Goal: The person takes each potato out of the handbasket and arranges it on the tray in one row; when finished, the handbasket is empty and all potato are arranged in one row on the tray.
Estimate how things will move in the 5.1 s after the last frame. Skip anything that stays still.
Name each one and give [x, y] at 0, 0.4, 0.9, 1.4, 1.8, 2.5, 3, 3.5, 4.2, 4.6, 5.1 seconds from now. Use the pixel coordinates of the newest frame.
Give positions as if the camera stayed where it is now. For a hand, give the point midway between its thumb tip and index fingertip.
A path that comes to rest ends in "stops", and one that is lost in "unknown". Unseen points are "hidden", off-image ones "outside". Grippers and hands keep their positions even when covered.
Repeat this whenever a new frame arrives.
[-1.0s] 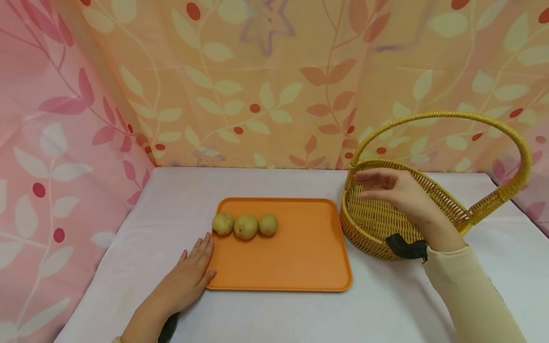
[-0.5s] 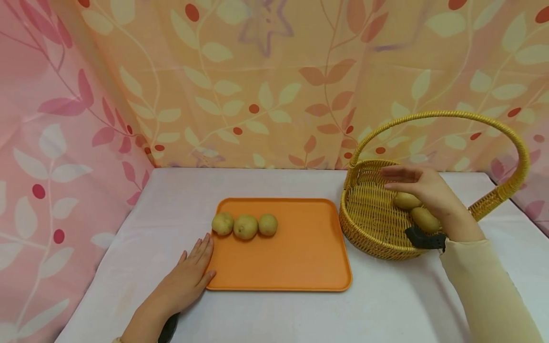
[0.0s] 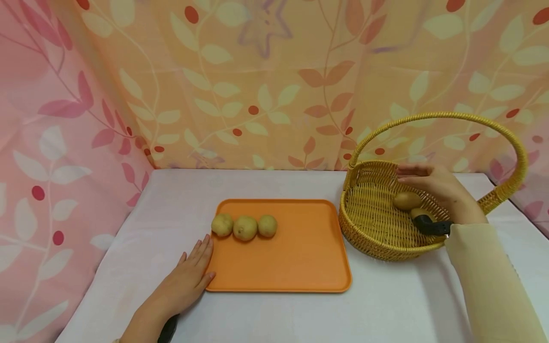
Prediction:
yellow-brown potato: [407, 200] [407, 200] [395, 205] [394, 206] [393, 203] [389, 196] [383, 191] [370, 192] [337, 193] [314, 195] [298, 200]
right hand: [398, 174] [406, 185] [397, 201] [394, 204] [394, 201] [391, 194] [386, 189] [371, 191] [339, 194] [315, 195] [298, 201]

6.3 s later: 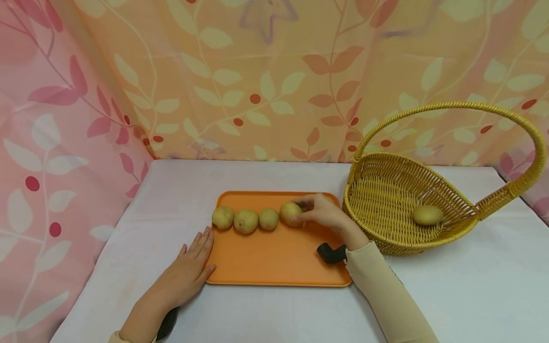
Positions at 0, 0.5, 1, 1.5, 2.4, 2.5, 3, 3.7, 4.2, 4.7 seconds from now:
right hand: [289, 211] [290, 212] [289, 212] [289, 214] [290, 204] [291, 203] [306, 192] [365, 190] [404, 190] [421, 197]

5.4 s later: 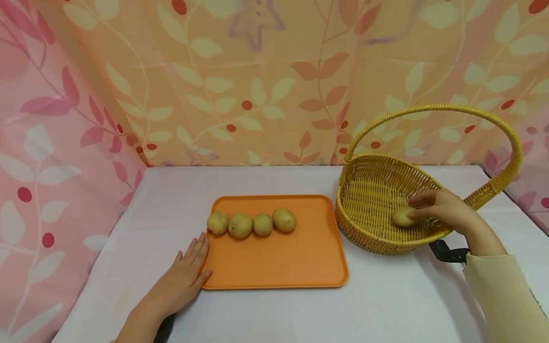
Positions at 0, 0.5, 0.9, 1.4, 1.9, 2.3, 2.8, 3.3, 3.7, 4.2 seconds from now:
yellow-brown potato: [406, 216] [394, 228] [394, 229] [394, 223] [394, 219] [392, 216] [385, 213] [372, 214] [358, 216] [331, 216]
right hand: [408, 210] [392, 223] [391, 229] [392, 223] [391, 219] [389, 217] [383, 214] [369, 215] [356, 216] [328, 216]

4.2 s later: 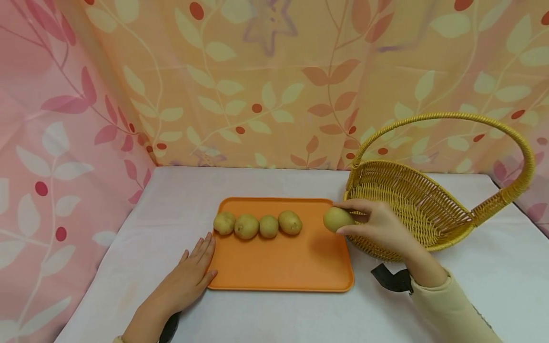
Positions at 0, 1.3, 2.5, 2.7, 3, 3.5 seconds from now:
yellow-brown potato: [339, 220] [313, 243] [315, 229] [314, 229] [314, 228] hidden
right hand: [335, 221] [313, 243] [318, 230] stops

